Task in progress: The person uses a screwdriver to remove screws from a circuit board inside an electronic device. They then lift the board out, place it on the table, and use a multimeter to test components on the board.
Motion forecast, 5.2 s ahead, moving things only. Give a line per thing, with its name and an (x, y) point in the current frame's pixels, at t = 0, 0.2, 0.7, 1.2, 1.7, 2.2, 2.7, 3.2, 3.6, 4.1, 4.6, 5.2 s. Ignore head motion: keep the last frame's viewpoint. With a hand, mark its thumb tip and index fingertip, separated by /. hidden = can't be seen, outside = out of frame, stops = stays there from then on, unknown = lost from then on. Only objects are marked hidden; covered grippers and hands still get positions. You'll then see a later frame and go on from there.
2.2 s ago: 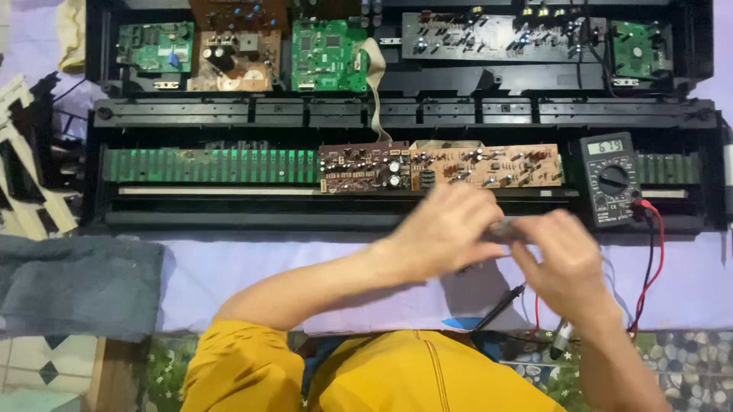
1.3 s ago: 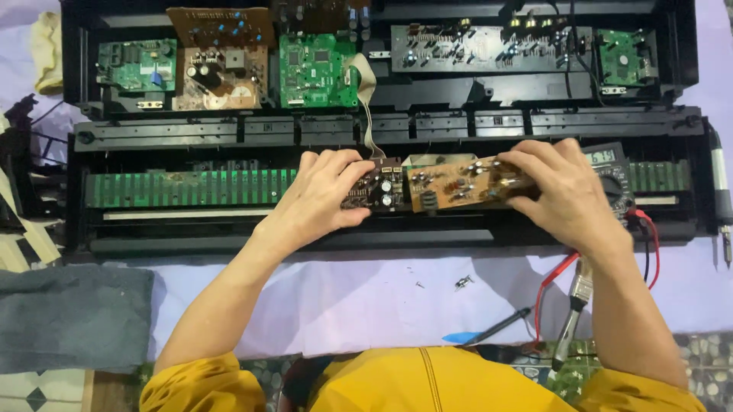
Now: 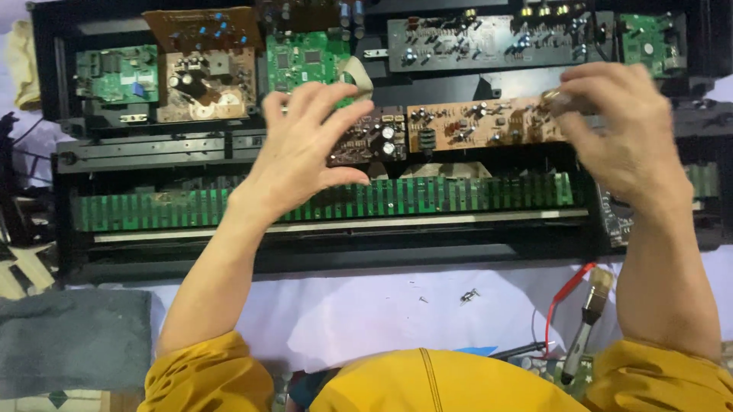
clear-handled screwdriver with brass cap: (554, 103) (646, 116) (582, 176) (571, 176) (581, 180) (585, 182) (632, 178) hidden hidden hidden hidden outside
dark brown circuit board: (360, 136) (363, 135) (365, 140) (338, 164) (333, 205) (340, 202) (351, 198) (327, 200) stops
long tan circuit board: (486, 124) (490, 123) (490, 123) (490, 123) (490, 123) (490, 123) (490, 123) (490, 123) (491, 112) (527, 119) (551, 187) (551, 189)
black digital multimeter: (616, 206) (616, 206) (616, 206) (616, 206) (616, 206) (616, 206) (616, 206) (616, 206) (646, 195) (694, 196) (694, 194) (687, 203)
left hand: (364, 189)/(368, 104) (374, 176)/(369, 108) (386, 179)/(386, 106) (347, 194)/(354, 135) (355, 234)/(355, 182) (360, 235)/(366, 182) (389, 204)/(387, 167) (462, 205)/(483, 159) (480, 153)/(502, 90) (509, 125)/(534, 102) (556, 188)/(547, 170) (542, 189)/(547, 173)
right hand: (565, 109)/(562, 97) (618, 111)/(608, 115) (579, 167)/(570, 170) (567, 169)/(560, 173) (567, 171)/(561, 173) (592, 169)/(577, 167) (675, 164)/(654, 165) (644, 174)/(704, 140) (604, 206)/(678, 167) (650, 193)/(730, 162) (658, 191)/(716, 169) outside

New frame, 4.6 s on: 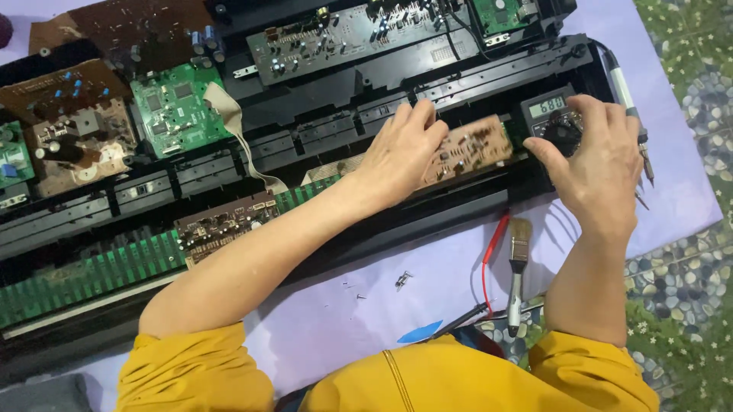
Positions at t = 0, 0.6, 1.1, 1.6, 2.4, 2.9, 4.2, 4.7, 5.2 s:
clear-handled screwdriver with brass cap: hidden (599, 104) (485, 121) (405, 160) (414, 149) (433, 152) (427, 130) (432, 138) (435, 140)
small metal screw: (361, 296) (361, 296) (361, 296) (361, 296) hidden hidden (335, 281) (317, 166) (337, 167)
left hand: (447, 158)/(433, 143) (437, 161)/(436, 146) (278, 136)/(273, 110) (240, 175)/(234, 160) (284, 260)/(279, 257) (368, 313)/(359, 296) (316, 293)/(323, 292) (303, 175)/(311, 170) (312, 177)/(321, 170)
right hand: (530, 137)/(573, 104) (584, 102)/(573, 94) (497, 93)/(488, 100) (405, 154)/(403, 156) (404, 134)/(413, 135) (426, 136)/(432, 134) (434, 106)/(432, 128) (413, 139)/(412, 135) (412, 144)/(411, 135)

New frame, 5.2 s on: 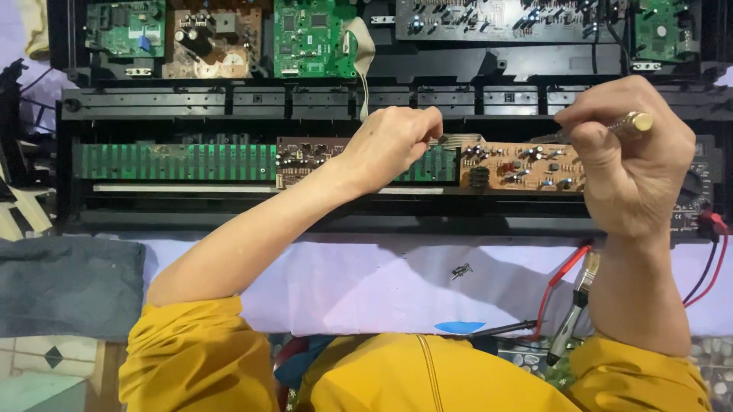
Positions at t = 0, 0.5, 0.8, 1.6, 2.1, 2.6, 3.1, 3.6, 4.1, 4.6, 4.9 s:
clear-handled screwdriver with brass cap: (601, 129) (599, 134) (601, 137) (503, 136) (505, 137) (507, 138) (487, 138) (476, 125) (456, 127) stops
left hand: (415, 140)/(429, 136) (434, 138)/(440, 152) (448, 153)/(450, 166) (416, 149)/(429, 142) (412, 146)/(429, 149) (424, 147)/(436, 144) (415, 150)/(435, 131) (416, 150)/(435, 135) (418, 139)/(436, 117) (394, 171)/(399, 148) (394, 170)/(402, 147)
right hand: (581, 124)/(566, 121) (581, 125)/(566, 123) (579, 126)/(568, 126) (496, 133)/(497, 131) (495, 134)/(499, 130) (500, 132)/(503, 129) (481, 137)/(483, 129) (467, 122)/(482, 79) (457, 125)/(461, 89) (451, 119)/(463, 90) (456, 120)/(450, 96)

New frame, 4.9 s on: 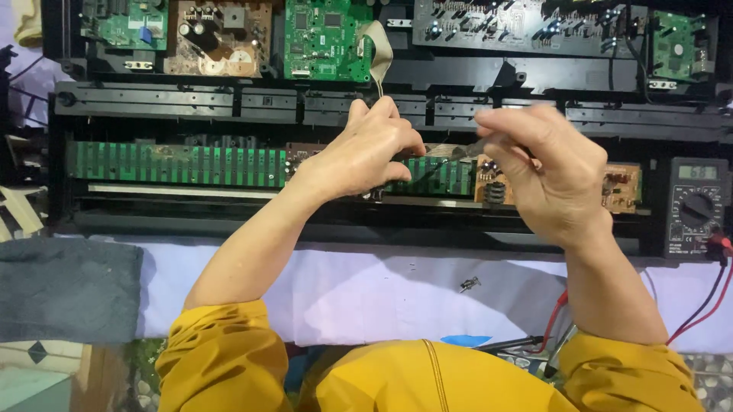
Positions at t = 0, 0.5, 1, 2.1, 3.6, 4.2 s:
clear-handled screwdriver with brass cap: (490, 143) (492, 137) (498, 131) (486, 149) (490, 144) (478, 158)
left hand: (410, 182)/(419, 158) (408, 172)/(422, 157) (405, 166)/(422, 158) stops
right hand: (488, 140)/(486, 117) (489, 128)/(496, 107) (508, 127)/(504, 97) (485, 156)/(483, 141) (504, 143)/(481, 116) (495, 170)/(473, 159)

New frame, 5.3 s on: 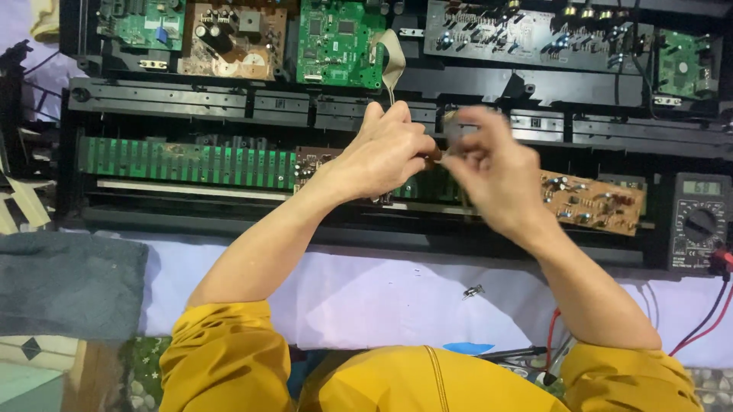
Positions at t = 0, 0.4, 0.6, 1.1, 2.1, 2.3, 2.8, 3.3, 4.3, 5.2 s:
clear-handled screwdriver with brass cap: (452, 137) (503, 134) (500, 136) (496, 143) (496, 149) (496, 146) (500, 148) (501, 141) (478, 156) (488, 141)
right hand: (450, 161)/(458, 115) (519, 123)/(530, 93) (513, 128)/(519, 97) (501, 136)/(507, 110) (502, 139)/(511, 129) (499, 135)/(515, 98) (507, 129)/(521, 104) (502, 116)/(519, 113) (474, 156)/(479, 141) (496, 125)/(502, 93)

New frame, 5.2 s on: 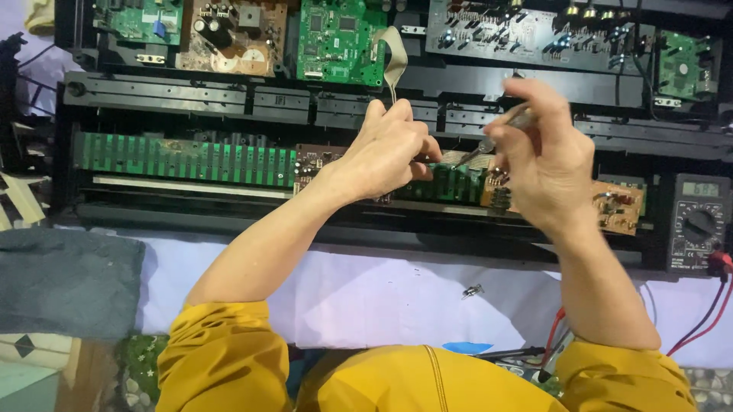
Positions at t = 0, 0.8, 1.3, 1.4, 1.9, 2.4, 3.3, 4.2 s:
clear-handled screwdriver with brass cap: (493, 140) (488, 154) (489, 147) (486, 150) (490, 149) (488, 150) (573, 123) (720, 223)
left hand: (427, 170)/(438, 158) (432, 177)/(435, 160) (422, 164)/(434, 160) (431, 177)/(435, 161) (429, 170)/(435, 160) (429, 177)/(436, 161) (429, 174)/(431, 157) (468, 220)/(497, 164)
right hand: (500, 124)/(508, 91) (486, 156)/(482, 145) (494, 153)/(479, 120) (486, 153)/(483, 137) (496, 151)/(480, 125) (489, 153)/(482, 132) (585, 103)/(603, 88) outside

